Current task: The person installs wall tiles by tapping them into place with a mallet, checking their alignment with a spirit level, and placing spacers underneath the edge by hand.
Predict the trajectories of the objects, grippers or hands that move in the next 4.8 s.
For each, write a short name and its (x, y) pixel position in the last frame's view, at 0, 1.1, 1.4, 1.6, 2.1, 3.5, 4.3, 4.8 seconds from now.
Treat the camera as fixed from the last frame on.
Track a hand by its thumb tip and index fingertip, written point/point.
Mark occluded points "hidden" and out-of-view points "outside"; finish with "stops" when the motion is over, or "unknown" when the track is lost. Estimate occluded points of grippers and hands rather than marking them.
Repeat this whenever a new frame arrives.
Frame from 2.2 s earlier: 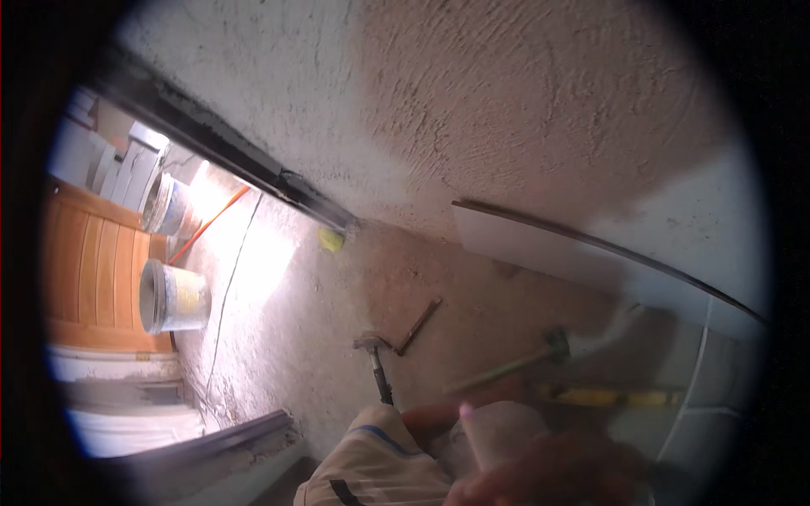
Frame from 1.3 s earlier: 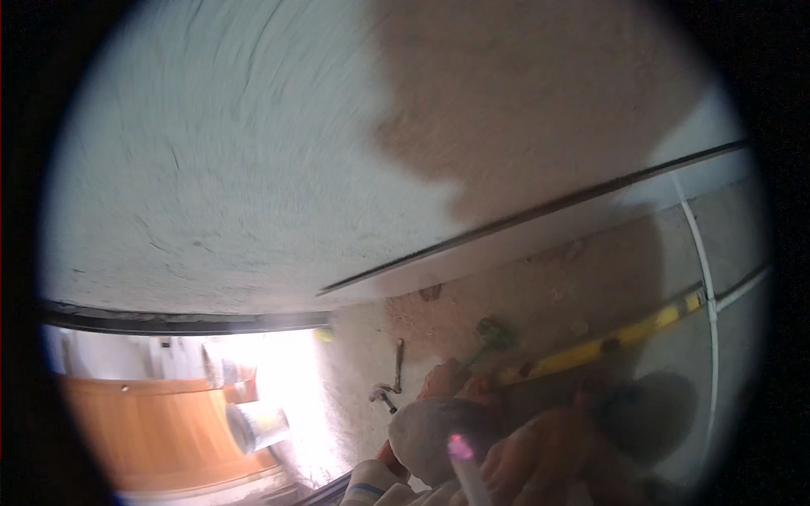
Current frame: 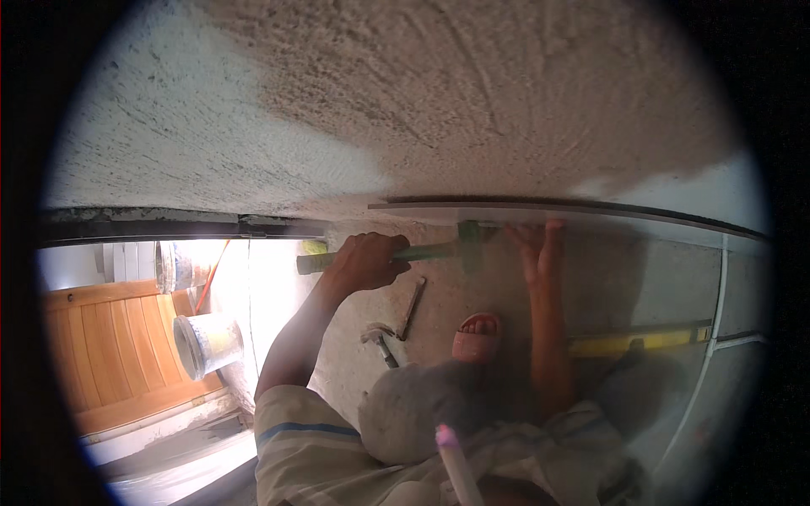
green rubber mallet: (424, 252) (413, 302) (417, 294) (413, 255) (410, 299) (423, 248) (463, 274) (463, 249)
left hand: (404, 267)/(403, 253) (399, 294)/(401, 284) (393, 295)/(397, 287) (393, 277)/(395, 267) (389, 289)/(391, 277) (385, 264)/(387, 249) (419, 284)/(423, 264) (413, 275)/(416, 254)
right hand: (549, 222)/(553, 209) (549, 222)/(548, 211) (547, 223)/(550, 211) (547, 223)/(551, 211) (549, 223)/(548, 214) (547, 212)/(568, 217) (556, 213)/(580, 209) (557, 209)/(583, 222)

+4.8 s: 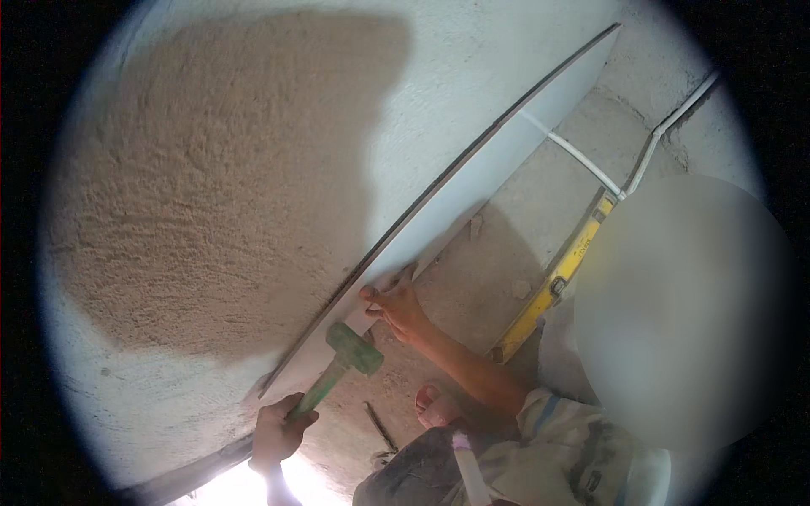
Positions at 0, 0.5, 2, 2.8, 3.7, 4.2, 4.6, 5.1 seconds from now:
green rubber mallet: (328, 378) (396, 318) (450, 369) (449, 330) (387, 349) (365, 330) (379, 343) (419, 366)
left hand: (314, 418)/(307, 404) (386, 349)/(376, 331) (442, 402)/(426, 399) (437, 354)/(419, 352) (371, 366)/(344, 370) (358, 356)/(334, 358) (382, 368)/(361, 379) (425, 396)/(408, 393)
right hand: (362, 292)/(410, 266) (357, 296)/(397, 258) (423, 219)/(483, 167) (453, 167)/(497, 140) (418, 219)/(475, 180) (413, 225)/(469, 183) (460, 149)/(501, 142) (457, 176)/(485, 154)

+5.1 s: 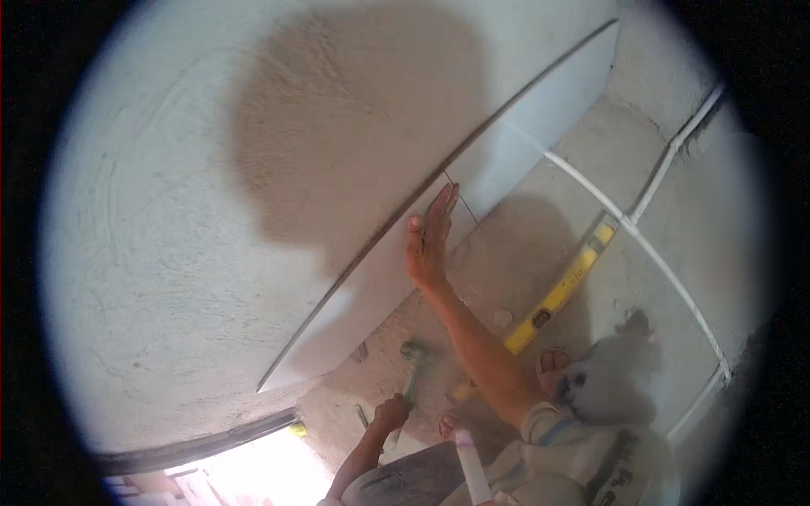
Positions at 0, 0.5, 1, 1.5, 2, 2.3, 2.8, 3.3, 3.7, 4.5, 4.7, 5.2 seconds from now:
green rubber mallet: (411, 378) (416, 381) (412, 390) (408, 358) (380, 340) (392, 357) (378, 349) (364, 409) (339, 381) (421, 377) stops
left hand: (413, 407)/(399, 401) (413, 404)/(401, 401) (398, 401)/(383, 395) (396, 374)/(380, 365) (372, 359)/(355, 357) (387, 375)/(370, 377) (368, 373)/(353, 374) (347, 427)/(328, 423) (326, 406)/(307, 400) (419, 401)/(409, 402) stops
right hand: (414, 217)/(453, 189) (467, 211)/(467, 213) (435, 235)/(452, 221) (431, 240)/(474, 219) unknown

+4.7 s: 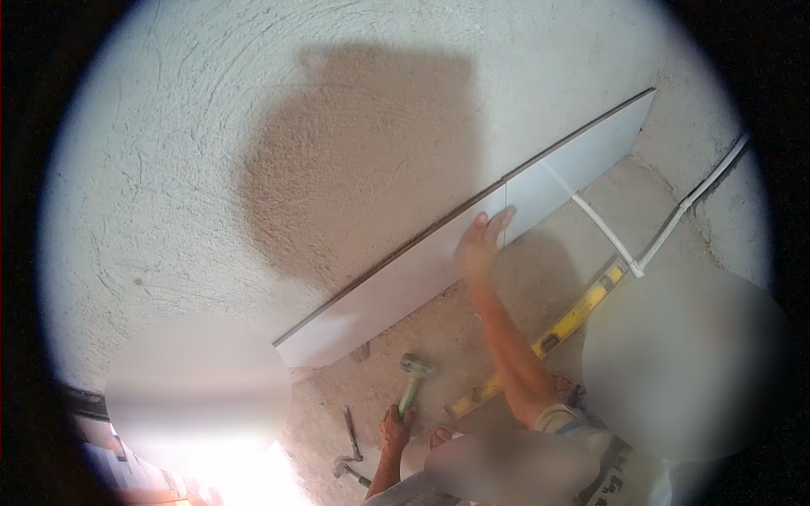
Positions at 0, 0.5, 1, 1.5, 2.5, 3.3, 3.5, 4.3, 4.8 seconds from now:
left hand: (412, 412)/(399, 413) (414, 410)/(400, 414) (414, 410)/(400, 412) (435, 361)/(430, 359) (477, 288)/(470, 287) (482, 284)/(470, 281) (485, 280)/(474, 280) (497, 277)/(490, 287) (489, 275)/(483, 282)
right hand: (478, 214)/(508, 213) (464, 207)/(506, 194) (501, 181)/(522, 172) (511, 250)/(503, 254) (493, 263)/(495, 260) (495, 256)/(493, 257) (496, 263)/(495, 259) (509, 260)/(504, 252) (511, 263)/(504, 255)

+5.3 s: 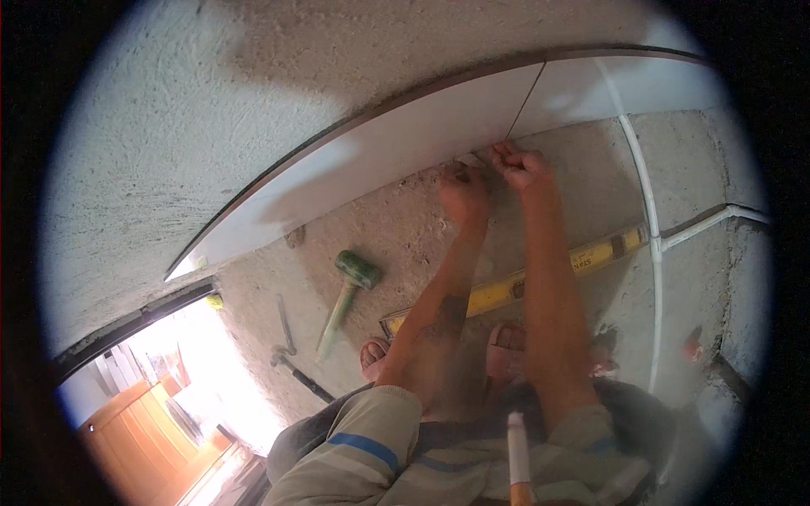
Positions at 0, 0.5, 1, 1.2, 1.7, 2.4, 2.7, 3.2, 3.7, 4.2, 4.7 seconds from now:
large white wall tile: (357, 166) (357, 164) (357, 161) (355, 161) (343, 167) (343, 167) (343, 167) (343, 167) (343, 167) (343, 167) (313, 195)
left hand: (470, 165)/(462, 169) (475, 163)/(468, 166) (473, 165)/(469, 164) (475, 170)/(472, 166) (456, 191)/(452, 182) (436, 219)/(435, 213) (435, 222)/(432, 217) (432, 225)/(428, 215) (432, 223)/(428, 215) (428, 229)/(429, 221) (250, 266)/(246, 259)
right hand: (508, 159)/(503, 142) (507, 158)/(502, 142) (508, 158)/(501, 143) (507, 159)/(498, 141) (531, 142)/(528, 137) (532, 57)/(540, 81) (553, 58)/(546, 79) (529, 58)/(531, 77) (580, 88)/(568, 85) unknown

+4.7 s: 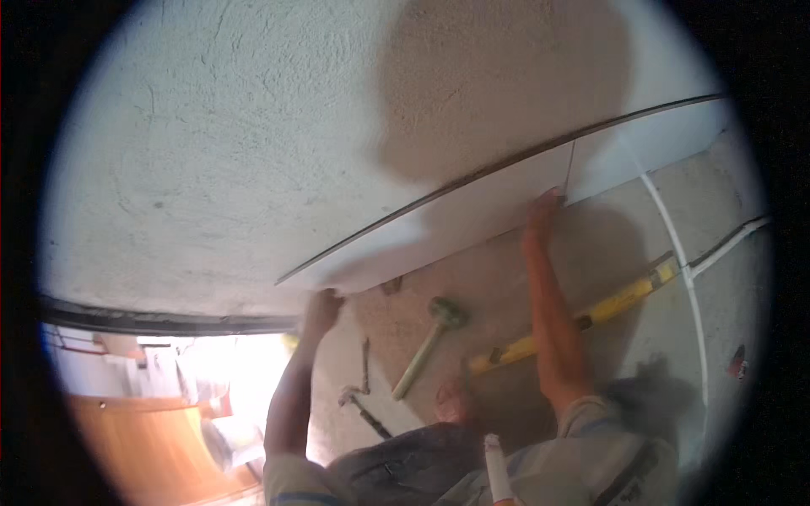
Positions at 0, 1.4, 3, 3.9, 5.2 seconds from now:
left hand: (344, 305)/(340, 299) (347, 294)/(335, 286) (394, 341)/(378, 326) (469, 299)/(466, 295) (511, 231)/(516, 224)

